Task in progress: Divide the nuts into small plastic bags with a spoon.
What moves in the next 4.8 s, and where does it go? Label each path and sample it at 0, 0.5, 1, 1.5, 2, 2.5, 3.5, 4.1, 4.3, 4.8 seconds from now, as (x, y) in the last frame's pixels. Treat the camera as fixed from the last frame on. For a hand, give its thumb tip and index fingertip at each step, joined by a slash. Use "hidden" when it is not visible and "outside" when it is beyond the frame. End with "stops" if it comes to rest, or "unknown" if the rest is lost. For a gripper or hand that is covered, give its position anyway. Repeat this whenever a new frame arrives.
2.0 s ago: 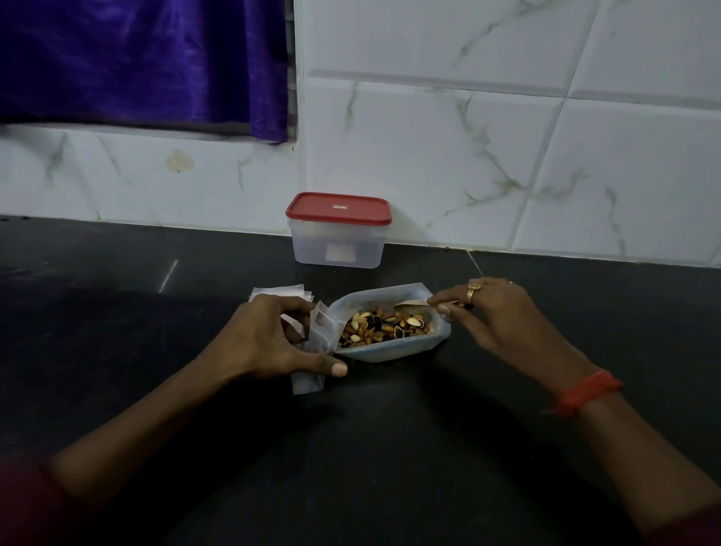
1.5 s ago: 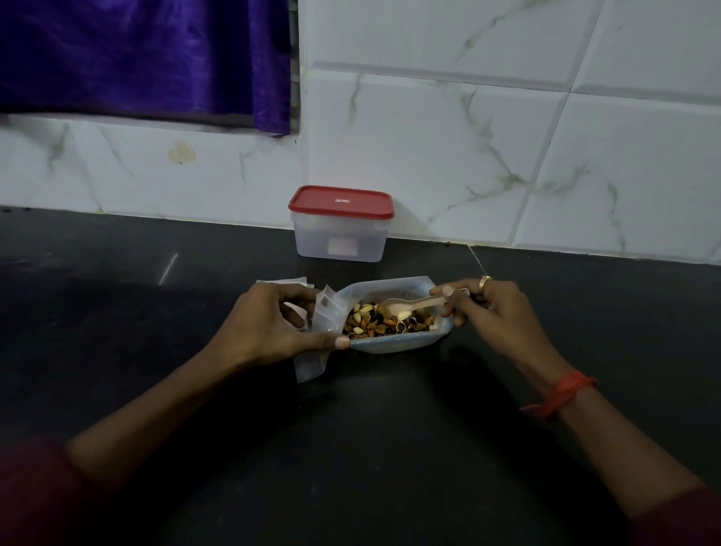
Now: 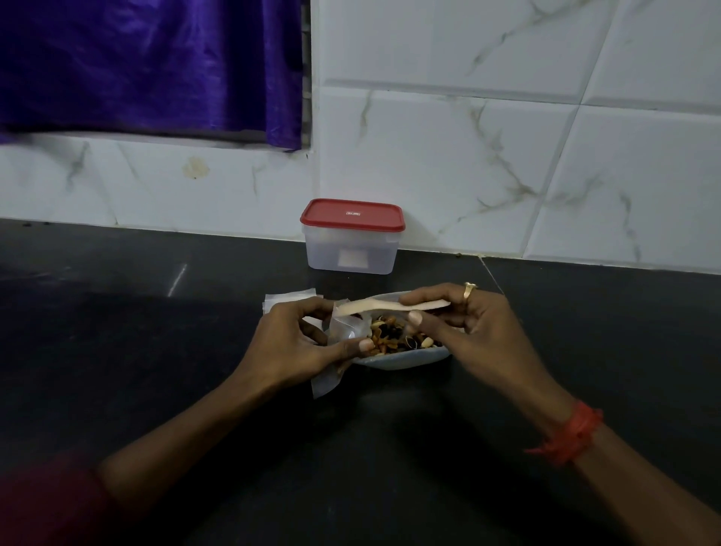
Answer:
wooden spoon: (390, 305) (442, 301) (427, 313) (432, 317) (422, 324) (425, 323) (404, 312) (415, 296) (438, 298) (424, 317)
small clear zip bag: (340, 347) (339, 340) (339, 340) (340, 344) (339, 343) (340, 342) (341, 345) (341, 342) (339, 324) (344, 341)
left hand: (370, 342)/(351, 307) (366, 336)/(348, 307) (359, 339)/(350, 302) (361, 350)/(353, 305) (359, 347)/(353, 303) (358, 346)/(352, 303) (368, 349)/(354, 305) (368, 345)/(353, 303) (363, 331)/(346, 285) (373, 354)/(360, 299)
right hand: (412, 318)/(403, 299) (457, 290)/(452, 286) (446, 307)/(434, 299) (451, 306)/(439, 302) (443, 316)/(432, 316) (451, 316)/(434, 317) (436, 302)/(420, 302) (444, 297)/(430, 286) (466, 294)/(450, 287) (439, 319)/(427, 307)

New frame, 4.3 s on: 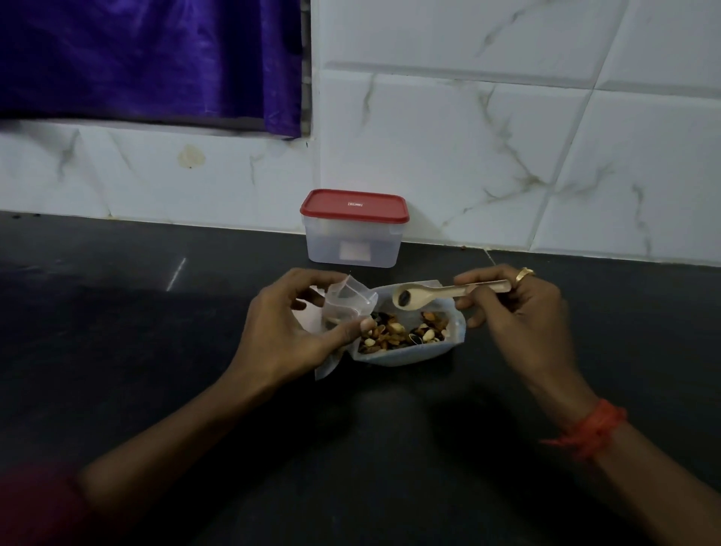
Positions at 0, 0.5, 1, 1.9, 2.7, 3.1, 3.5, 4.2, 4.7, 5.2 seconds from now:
wooden spoon: (446, 292) (431, 312) (432, 317) (414, 301) (426, 324) (415, 319) (402, 313) hidden hidden hidden
small clear zip bag: (342, 319) (348, 337) (345, 349) (345, 347) (344, 334) (347, 363) (398, 369) (394, 328) (377, 309) (384, 302)
left hand: (368, 327)/(349, 278) (380, 351)/(365, 293) (376, 361)/(361, 294) (372, 345)/(353, 299) (374, 338)/(351, 295) (392, 352)/(354, 320) (334, 280)/(344, 286) (395, 368)/(399, 332) (387, 357)/(385, 329) (382, 331)/(387, 318)
right hand: (476, 288)/(460, 280) (447, 314)/(434, 301) (454, 307)/(441, 304) (440, 299)/(429, 287) (425, 334)/(414, 321) (375, 346)/(367, 333) (406, 338)/(394, 326) (415, 306)/(425, 260) (394, 347)/(398, 302) (404, 338)/(401, 303)

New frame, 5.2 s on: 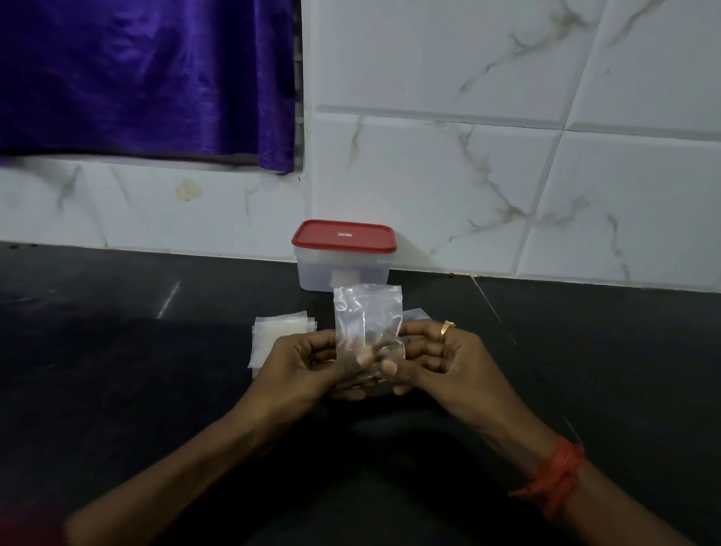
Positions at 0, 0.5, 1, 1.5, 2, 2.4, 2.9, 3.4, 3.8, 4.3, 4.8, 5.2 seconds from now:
small clear zip bag: (368, 333) (365, 346) (369, 341) (374, 348) (377, 387) (378, 391) (381, 398) (381, 386) (369, 379) (376, 375) (390, 329) (503, 280)
left hand: (366, 361)/(372, 349) (369, 375)/(373, 358) (368, 375)/(365, 345) (369, 374)/(373, 363) (352, 349)/(359, 344) (359, 356)/(364, 348) (370, 358)/(372, 354) (363, 341)/(362, 343) (351, 340)/(353, 336) (348, 340)/(355, 337) (347, 332)/(350, 310) (323, 323)/(322, 306)
right hand: (386, 368)/(385, 334) (383, 363)/(380, 344) (382, 365)/(385, 332) (384, 358)/(380, 335) (387, 362)/(386, 359) (385, 360)/(378, 354) (380, 359)/(376, 357) (383, 360)/(392, 366) (390, 358)/(403, 369) (403, 345)/(414, 361) (386, 361)/(387, 338) (502, 302)/(501, 304)

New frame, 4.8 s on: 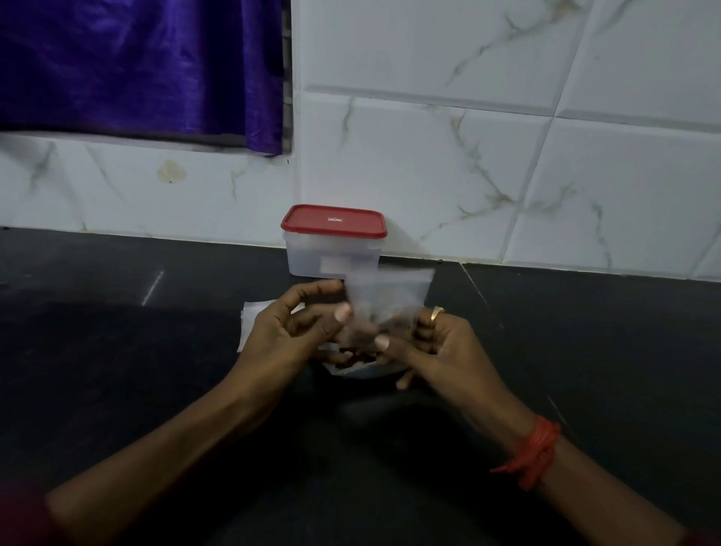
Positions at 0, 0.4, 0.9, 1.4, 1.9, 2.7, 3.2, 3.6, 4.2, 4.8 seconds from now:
small clear zip bag: (383, 310) (495, 265) (494, 305) (506, 323) stops
small clear zip bag: (256, 319) (256, 319) (256, 319) (256, 319) (263, 334) (264, 280) (335, 316) (352, 329) (357, 327) (370, 328)
left hand: (339, 313)/(342, 292) (315, 306)/(314, 289) (307, 299)/(304, 282) (270, 295)/(269, 285) (265, 326)/(267, 290) (254, 272)/(251, 273) (353, 333)/(347, 331) (358, 339)/(349, 333) (315, 302)/(324, 293) (324, 313)/(331, 302)
right hand: (378, 343)/(379, 321) (491, 286)/(490, 288) (502, 307)/(513, 304) (392, 291)/(391, 273) (343, 360)/(333, 340) (358, 336)/(349, 320) (362, 319)/(362, 311) (371, 320)/(366, 314) (387, 314)/(372, 306) (392, 324)/(375, 310)

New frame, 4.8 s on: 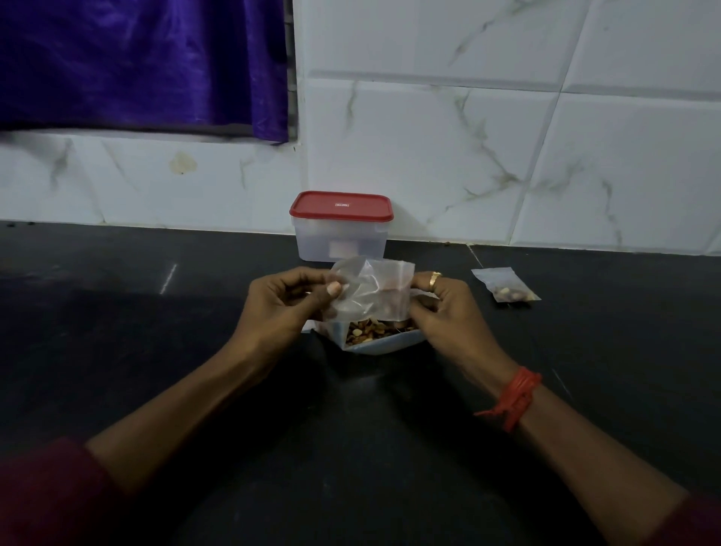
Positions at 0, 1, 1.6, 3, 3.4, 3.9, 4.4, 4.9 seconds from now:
wooden spoon: (421, 294) (421, 294) (410, 304) (425, 291) (434, 286) (425, 295) (412, 307) (406, 308)
small clear zip bag: (372, 290) (333, 307) (332, 309) (332, 323) stops
left hand: (333, 292)/(339, 282) (357, 335)/(348, 274) (346, 340)/(336, 273) (353, 340)/(348, 282) (351, 341)/(347, 283) (356, 336)/(348, 282) (348, 338)/(344, 286) (345, 342)/(347, 287)
right hand: (399, 302)/(381, 288) (423, 294)/(422, 298) (435, 303)/(436, 296) (418, 293)/(416, 285) (429, 275)/(428, 275) (429, 271)/(424, 289) (425, 290)/(418, 302) (418, 293)/(411, 303)

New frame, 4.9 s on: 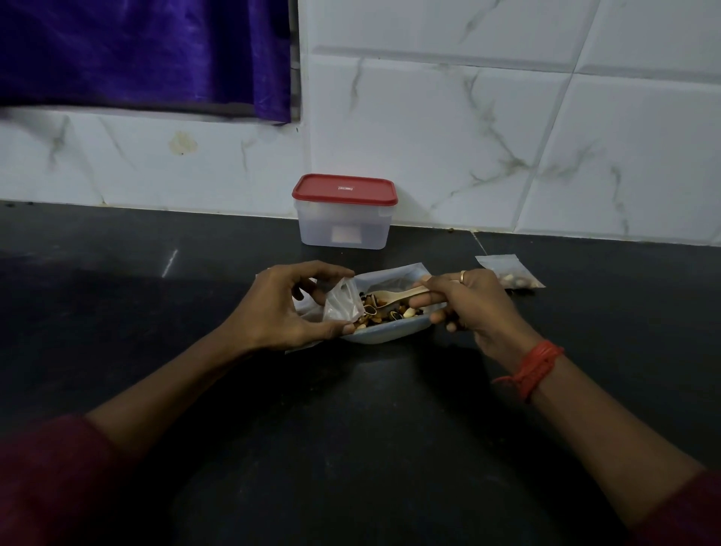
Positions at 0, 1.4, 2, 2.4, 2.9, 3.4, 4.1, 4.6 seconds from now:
wooden spoon: (410, 293) (380, 273) (429, 259) (427, 280) (426, 284) (407, 290) (404, 267) (381, 257)
small clear zip bag: (336, 307) (333, 299) (323, 265) (321, 284) (327, 304) (332, 302) (331, 302) (329, 294)
left hand: (348, 325)/(351, 270) (353, 301)/(340, 251) (336, 273)/(311, 223) (338, 288)/(325, 238) (346, 317)/(337, 262) (347, 305)/(343, 269) (350, 304)/(341, 265) (343, 291)/(337, 257)
right hand: (423, 278)/(415, 288) (386, 276)/(377, 266) (439, 238)/(436, 251) (425, 258)/(424, 269) (441, 258)/(426, 276) (424, 269)/(411, 284) (437, 248)/(416, 257) (415, 249)/(390, 247)

